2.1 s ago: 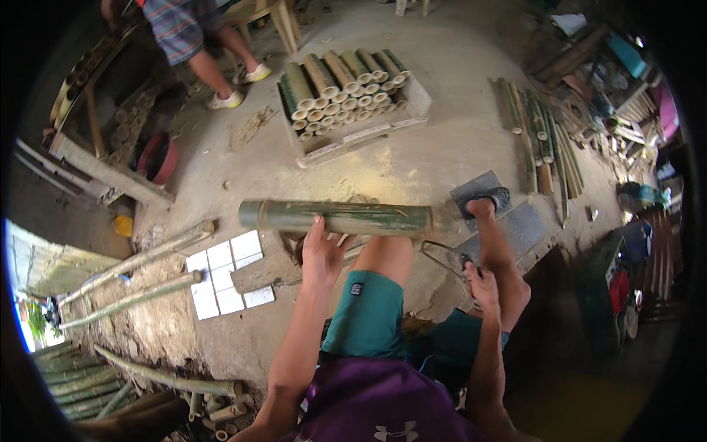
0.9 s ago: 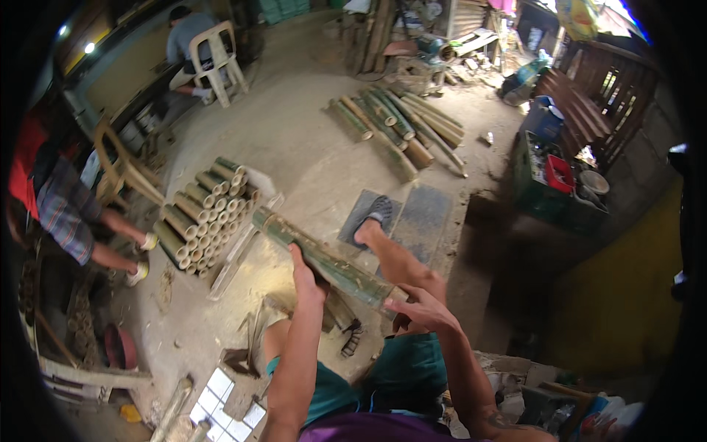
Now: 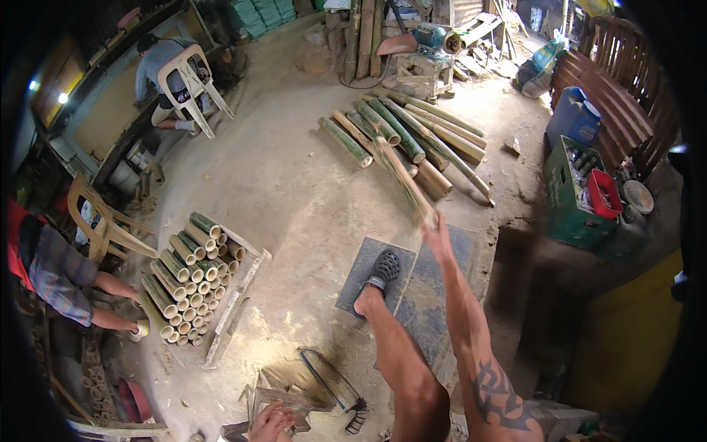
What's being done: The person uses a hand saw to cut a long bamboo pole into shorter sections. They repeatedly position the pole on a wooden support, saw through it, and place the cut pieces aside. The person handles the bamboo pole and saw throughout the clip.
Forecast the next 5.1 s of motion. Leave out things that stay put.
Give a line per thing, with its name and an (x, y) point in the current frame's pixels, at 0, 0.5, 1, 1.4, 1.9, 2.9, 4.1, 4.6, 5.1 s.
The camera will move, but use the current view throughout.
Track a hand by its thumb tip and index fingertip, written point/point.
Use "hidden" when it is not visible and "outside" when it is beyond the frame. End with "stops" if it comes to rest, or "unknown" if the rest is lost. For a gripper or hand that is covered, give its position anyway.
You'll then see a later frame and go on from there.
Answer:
short green bamboo section: (404, 182) (365, 140) stops
left hand: (278, 413)/(281, 405) outside/(240, 438) outside outside outside outside/(253, 438) outside outside outside/(265, 430)
right hand: (422, 225)/(432, 214) (440, 344)/(450, 333) (396, 318)/(405, 306) (402, 277)/(409, 268) (375, 274)/(380, 271) (251, 415)/(254, 404) (255, 400)/(244, 371) (345, 314)/(344, 306) (286, 362)/(279, 369)

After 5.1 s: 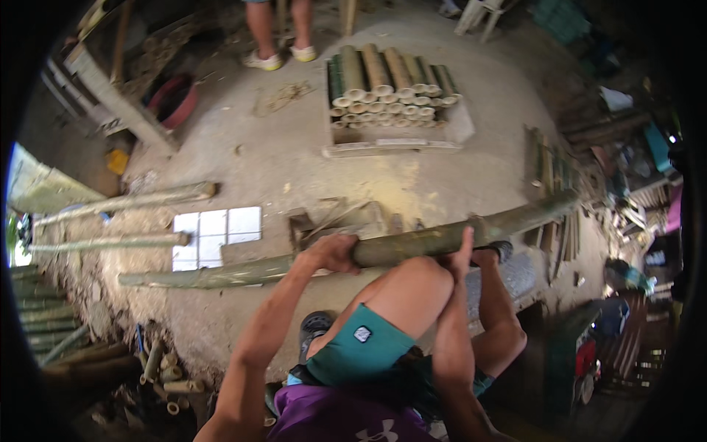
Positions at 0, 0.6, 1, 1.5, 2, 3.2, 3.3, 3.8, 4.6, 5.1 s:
metal-framed hacksaw: hidden (449, 269) (415, 273) stops
long green bamboo pole: (359, 254) (355, 252) (349, 253) (349, 248) (342, 240) (344, 243) stops
left hand: (355, 273)/(350, 250) (339, 270)/(339, 246) (338, 265)/(339, 242) (339, 259)/(333, 237) (334, 252)/(326, 232) (335, 252)/(326, 236) (336, 253)/(327, 236) (337, 254)/(327, 235) (338, 258)/(330, 236) (339, 258)/(332, 237)
right hand: (469, 228)/(444, 225) (449, 262)/(448, 262) (402, 288)/(409, 286) (391, 293)/(398, 290) (388, 292)/(393, 292) (396, 294)/(401, 295) (397, 294)/(401, 295) (396, 294)/(400, 294) (397, 295)/(402, 298) (388, 295)/(394, 293)

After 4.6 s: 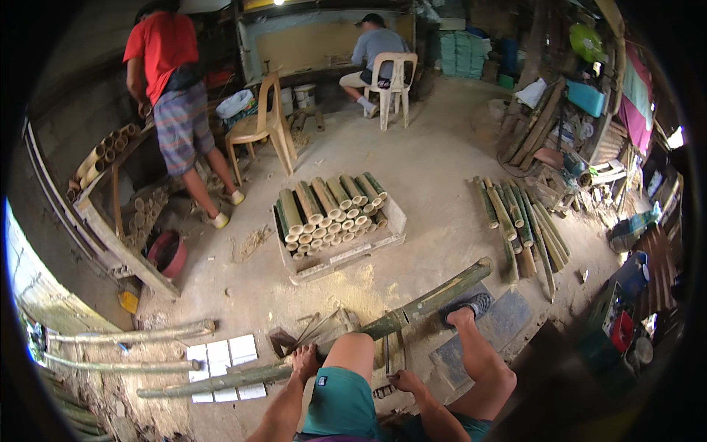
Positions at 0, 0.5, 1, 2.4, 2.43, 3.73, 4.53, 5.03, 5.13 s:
metal-framed hacksaw: (393, 352) (393, 354) (391, 353) (393, 353) (393, 352) (408, 370) (389, 321) stops
long green bamboo pole: (324, 352) (327, 351) (343, 339) (317, 353) (318, 354) (305, 365) (335, 357) stops
left hand: (324, 362)/(313, 346) (324, 361)/(315, 346) (312, 352)/(306, 347) (318, 355)/(313, 349) (316, 357)/(311, 349) (271, 387)/(273, 391) (278, 366)/(284, 366) (253, 373)/(259, 372) (245, 378)/(251, 376)
right hand: (388, 379)/(396, 380) (379, 381)/(386, 378) (370, 372)/(376, 370) (387, 374)/(393, 373) (387, 375)/(393, 374) (407, 382)/(414, 380) (480, 283)/(493, 282) (481, 279)/(499, 286) (480, 279)/(492, 285)

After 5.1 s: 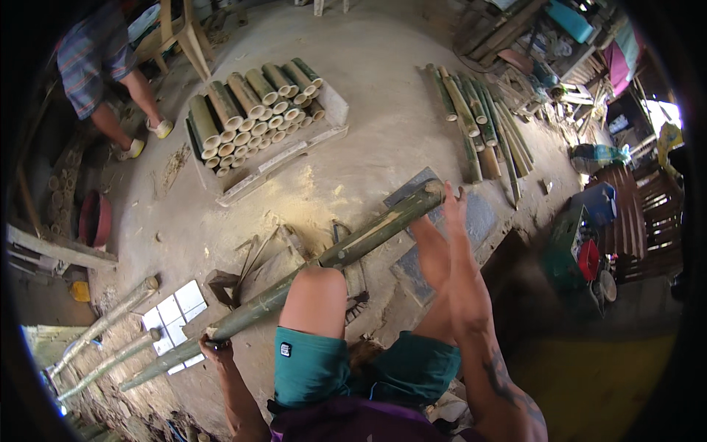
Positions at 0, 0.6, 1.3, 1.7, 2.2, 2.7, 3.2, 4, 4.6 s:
long green bamboo pole: (283, 293) (260, 302) (247, 312) (268, 299) (269, 297) (268, 296) (265, 297) (263, 297) (272, 288)
left hand: (202, 334)/(207, 328) (199, 341)/(205, 340) (199, 326)/(210, 324) (194, 325)/(206, 325) (192, 331)/(204, 325) (207, 329)/(214, 321) (208, 320)/(220, 316) (246, 317)/(245, 317) (287, 301)/(277, 274)
right hand: (445, 182)/(458, 189) (413, 195)/(426, 192) (431, 189)/(421, 193) (414, 197)/(412, 204) (377, 228)/(375, 230) (368, 239)/(373, 234) (360, 246)/(367, 240) (358, 308)/(364, 297) (351, 319)/(355, 311)

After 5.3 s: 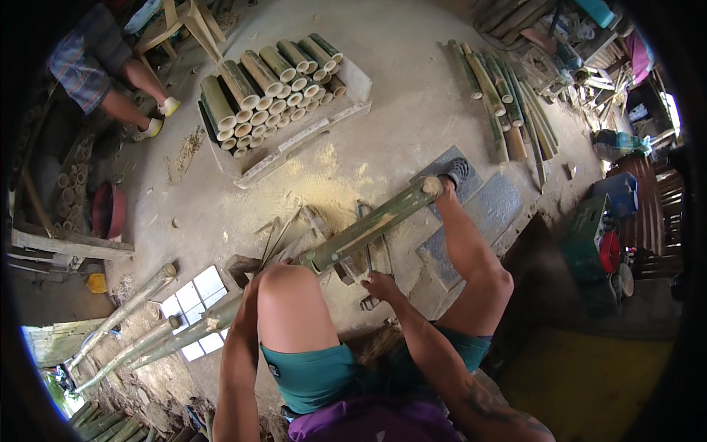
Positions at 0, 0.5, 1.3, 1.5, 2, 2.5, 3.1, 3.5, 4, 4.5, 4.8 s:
long green bamboo pole: (276, 278) (277, 282) (288, 281) (288, 283) (286, 285) (285, 286) (270, 295) (236, 315) (228, 319) (216, 332) (296, 311)
left hand: (298, 279)/(289, 263) (298, 279)/(292, 265) (292, 283)/(282, 271) (290, 285)/(281, 272) (284, 288)/(276, 274) (284, 287)/(279, 271) (294, 283)/(288, 269) (263, 307)/(244, 298) (220, 343)/(198, 336) (179, 365)/(183, 353) (182, 357)/(183, 343)
right hand: (360, 284)/(369, 275) (421, 194)/(420, 193) (384, 268)/(391, 271) (374, 291)/(391, 284) (377, 289)/(394, 281) (380, 287)/(395, 279) (384, 283)/(388, 275) (400, 229)/(397, 224) (395, 185)/(373, 188) (517, 104)/(490, 95) (574, 129)/(549, 112)

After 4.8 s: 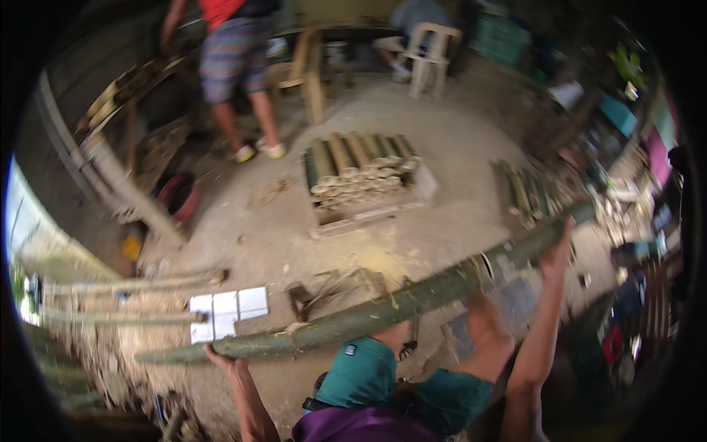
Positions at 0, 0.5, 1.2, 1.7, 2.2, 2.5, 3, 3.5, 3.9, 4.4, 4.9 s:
long green bamboo pole: (359, 319) (384, 288) (390, 259) (408, 183) (605, 130) (623, 187) (578, 282) (551, 293) (538, 240) (418, 270) (299, 344)
left hand: (206, 342)/(213, 331) (236, 329)/(256, 308) (191, 382)/(197, 358) (257, 212)/(260, 184) unknown
right hand: (570, 224)/(556, 216) (447, 266)/(439, 260) (442, 216)/(430, 223) (479, 235)/(493, 215) (585, 187)/(614, 165) (592, 191)/(613, 191) (612, 351)/(618, 347) (584, 433)/(593, 416) (597, 422)/(611, 391) (587, 404)/(599, 383) (597, 336)/(591, 310)

